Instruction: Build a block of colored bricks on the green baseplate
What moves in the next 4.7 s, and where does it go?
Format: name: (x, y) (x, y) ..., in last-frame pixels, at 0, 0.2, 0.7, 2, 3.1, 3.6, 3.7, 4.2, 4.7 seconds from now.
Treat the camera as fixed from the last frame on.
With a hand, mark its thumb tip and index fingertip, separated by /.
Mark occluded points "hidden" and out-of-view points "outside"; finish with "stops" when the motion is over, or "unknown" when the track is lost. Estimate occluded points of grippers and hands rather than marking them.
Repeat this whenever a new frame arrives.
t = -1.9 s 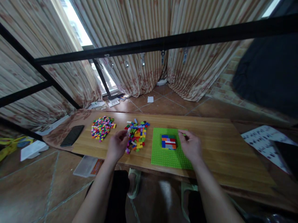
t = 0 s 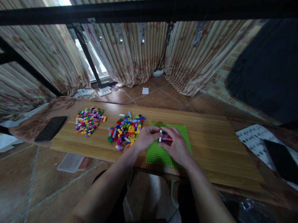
left hand: (163, 134)/(162, 132) (161, 134)/(161, 132) (155, 133)/(158, 132) (161, 133)/(161, 134) (160, 130)/(162, 133) (160, 131)/(162, 133) (160, 131)/(162, 132) (156, 127)/(158, 126) (112, 127)/(109, 131)

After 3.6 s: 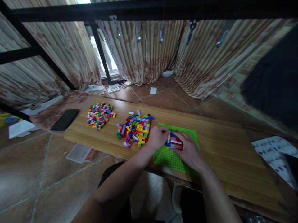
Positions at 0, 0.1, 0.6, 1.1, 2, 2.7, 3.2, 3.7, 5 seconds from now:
long red brick: hidden hidden hidden hidden hidden (170, 136) (169, 138) (184, 132) (187, 134)
left hand: (169, 132)/(171, 134) (169, 132)/(171, 134) (166, 128)/(167, 127) (122, 123)/(118, 127) (137, 126)/(138, 121) (173, 129)/(169, 137) (173, 129)/(169, 138) (160, 122)/(154, 129) (120, 124)/(120, 126)
right hand: (173, 148)/(172, 134) (173, 148)/(172, 134) (172, 146)/(173, 133) (171, 145)/(172, 133) (168, 144)/(172, 129) (165, 142)/(168, 128) (165, 144)/(167, 132) (177, 140)/(181, 127) (181, 137)/(187, 127)

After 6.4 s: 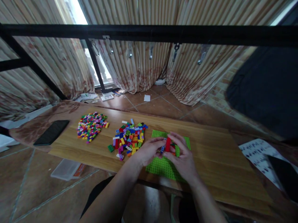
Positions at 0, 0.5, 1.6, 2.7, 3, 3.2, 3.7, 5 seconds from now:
long red brick: (168, 144) (167, 144) (172, 146) (171, 145) (171, 145) (170, 144) (168, 146) (146, 149)
long light blue brick: (162, 148) (163, 144) hidden hidden hidden hidden hidden (117, 151)
left hand: (169, 141)/(170, 143) (172, 144)/(170, 144) (119, 145)/(112, 146) (116, 145)/(115, 143) (117, 144)/(117, 141) (118, 144)/(118, 140) (140, 140)/(142, 138) (112, 126)/(114, 124)
right hand: (164, 151)/(167, 136) (165, 152)/(168, 138) (168, 150)/(172, 139) (166, 150)/(171, 139) (166, 150)/(171, 139) (166, 150)/(170, 139) (164, 151)/(167, 139) (146, 156)/(148, 143)

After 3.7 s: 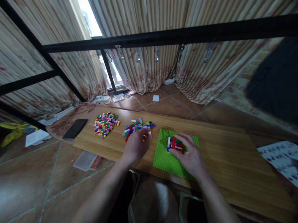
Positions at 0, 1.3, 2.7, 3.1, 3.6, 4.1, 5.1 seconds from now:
long red brick: (174, 142) (153, 144) (147, 145) (147, 145) (152, 147) (153, 144) (146, 143)
left hand: (148, 136)/(150, 135) (123, 124)/(125, 122) (130, 133)/(136, 130) (132, 134)/(139, 129) (133, 131)/(137, 131) (134, 130)/(136, 131) (175, 141)/(175, 144)
right hand: (171, 148)/(174, 137) (154, 151)/(156, 140) (147, 150)/(151, 140) (148, 150)/(151, 140) (148, 150)/(150, 140) (155, 148)/(157, 146) (171, 146)/(176, 131)

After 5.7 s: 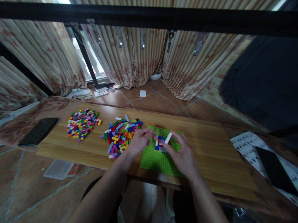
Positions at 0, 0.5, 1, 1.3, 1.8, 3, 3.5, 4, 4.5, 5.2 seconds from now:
long white brick: (168, 138) (160, 140) stops
left hand: (154, 133)/(156, 137) (154, 135)/(158, 135) (160, 136)/(161, 136) (159, 136)/(161, 136) (159, 137)/(160, 136) (155, 134)/(161, 136) (155, 134)/(160, 132) (150, 134)/(155, 131) (125, 123)/(127, 121) (121, 126)/(121, 127)
right hand: (165, 144)/(169, 132) (158, 145)/(159, 134) (158, 146)/(158, 134) (158, 146)/(158, 134) (158, 146)/(159, 135) (159, 151)/(161, 135) (162, 152)/(162, 133) (163, 151)/(162, 135) stops

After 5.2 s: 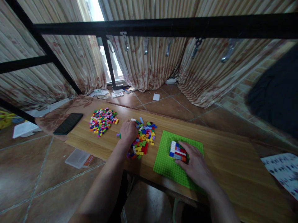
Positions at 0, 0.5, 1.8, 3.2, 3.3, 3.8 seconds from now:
pale blue brick: hidden (161, 126) (179, 144) (180, 144) stops
left hand: (135, 127)/(136, 127) (159, 128)/(162, 129) (175, 139)/(180, 137) (176, 141)/(179, 137) (176, 141)/(180, 137) (147, 120)/(148, 117)
right hand: (177, 158)/(178, 142) (186, 149)/(188, 138) (185, 146)/(180, 143) (187, 144)/(182, 145) (188, 144)/(182, 145) (194, 144)/(189, 143)

